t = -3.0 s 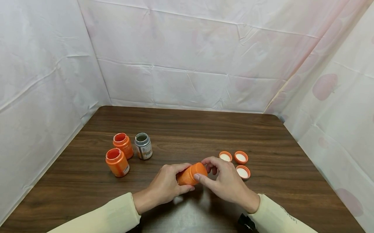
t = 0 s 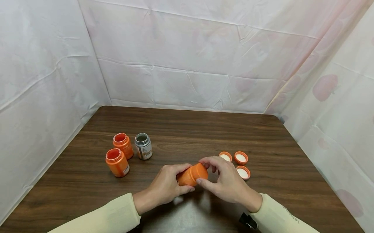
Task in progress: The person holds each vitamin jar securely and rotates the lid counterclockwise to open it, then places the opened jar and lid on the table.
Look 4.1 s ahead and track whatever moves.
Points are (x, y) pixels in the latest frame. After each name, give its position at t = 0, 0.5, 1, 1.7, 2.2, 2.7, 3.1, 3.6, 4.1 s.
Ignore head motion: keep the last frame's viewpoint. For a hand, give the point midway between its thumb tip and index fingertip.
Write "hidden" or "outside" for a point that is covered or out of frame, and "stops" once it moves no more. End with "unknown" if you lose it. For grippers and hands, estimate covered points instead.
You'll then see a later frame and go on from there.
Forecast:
orange jar lid: (200, 172) (200, 172) (200, 172) (200, 172) (200, 172) (201, 172) (204, 171) (208, 171) (211, 171)
right hand: (197, 174) (198, 175) (197, 174) (196, 174) (196, 175) (198, 175) (201, 175) (207, 176) (209, 174)

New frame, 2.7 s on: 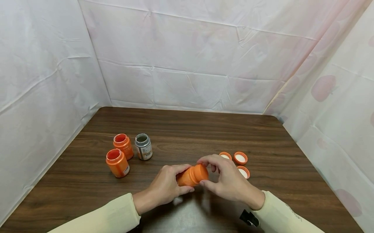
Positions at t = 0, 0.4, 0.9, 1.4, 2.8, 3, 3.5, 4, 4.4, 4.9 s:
orange vitamin jar: (186, 177) (186, 177) (187, 176) (187, 175) (182, 173) (180, 171) (172, 166) (166, 164) (163, 164) (156, 161)
orange jar lid: (201, 172) (203, 172) (208, 172) (210, 171) (219, 169) (221, 169) (225, 169) (225, 170) stops
left hand: (194, 181) (193, 181) (192, 180) (192, 178) (186, 175) (184, 174) (175, 169) (168, 166) (164, 166) (157, 162)
right hand: (198, 175) (201, 175) (207, 176) (209, 174) (221, 172) (223, 172) (226, 172) (226, 172) (228, 174) (230, 174)

